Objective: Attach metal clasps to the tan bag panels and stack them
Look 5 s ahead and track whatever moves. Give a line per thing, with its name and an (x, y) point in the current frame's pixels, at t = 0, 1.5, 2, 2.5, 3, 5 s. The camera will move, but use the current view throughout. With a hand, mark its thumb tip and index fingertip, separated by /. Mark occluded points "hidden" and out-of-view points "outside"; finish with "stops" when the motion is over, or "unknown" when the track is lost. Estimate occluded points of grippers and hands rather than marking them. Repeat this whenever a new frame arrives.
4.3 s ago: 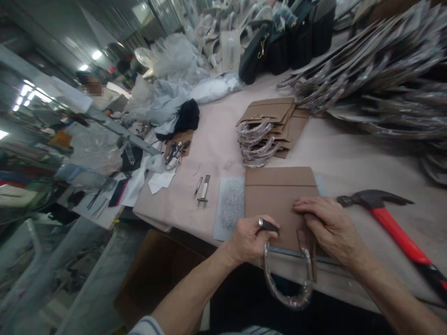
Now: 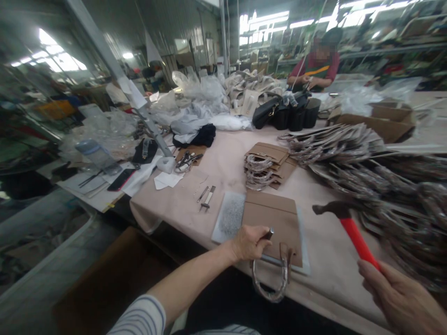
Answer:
red-handled claw hammer: (358, 242) (344, 250) (344, 250) (344, 250) (344, 250) hidden
dark slim metal punch: (268, 234) (268, 249) (266, 235) (267, 236) (269, 234) (273, 235)
left hand: (270, 242)/(269, 239) (272, 248)/(275, 247) (274, 239)/(275, 240) stops
right hand: (358, 263)/(365, 279) (284, 245)/(282, 237) stops

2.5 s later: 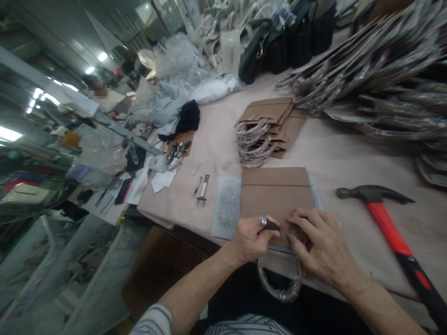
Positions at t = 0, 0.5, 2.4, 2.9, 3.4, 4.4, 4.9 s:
red-handled claw hammer: (388, 229) (388, 229) hidden hidden (388, 228) (368, 219) (368, 219)
dark slim metal punch: (270, 224) (271, 222) (279, 220) (282, 216) (279, 223) (207, 180) (211, 197)
left hand: (278, 229)/(279, 228) (278, 228)/(280, 228) (282, 230)/(280, 227) (281, 230)/(280, 230) (283, 231)/(283, 227) (210, 188)/(210, 189) (199, 192)/(202, 193)

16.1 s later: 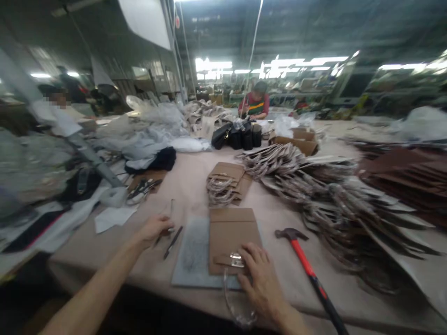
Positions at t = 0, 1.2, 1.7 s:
wide two-pronged steel punch: (168, 229) (201, 239) (204, 243)
left hand: (179, 225)/(172, 228) (211, 246)/(211, 243) (212, 250)/(213, 246)
right hand: (242, 277)/(238, 253) (229, 258)/(226, 251) (230, 258)/(224, 253)

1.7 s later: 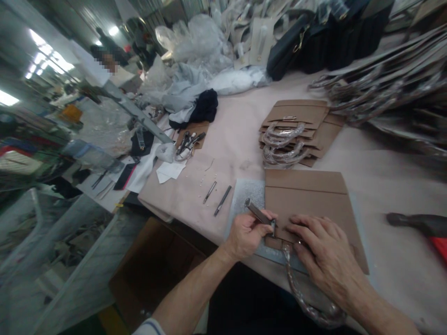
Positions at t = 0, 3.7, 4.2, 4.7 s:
red-handled claw hammer: (439, 246) hidden hidden (437, 257)
wide two-pronged steel punch: (260, 215) (281, 223) (283, 222) (285, 221)
left hand: (273, 226)/(273, 220) (282, 234)/(283, 233) unknown

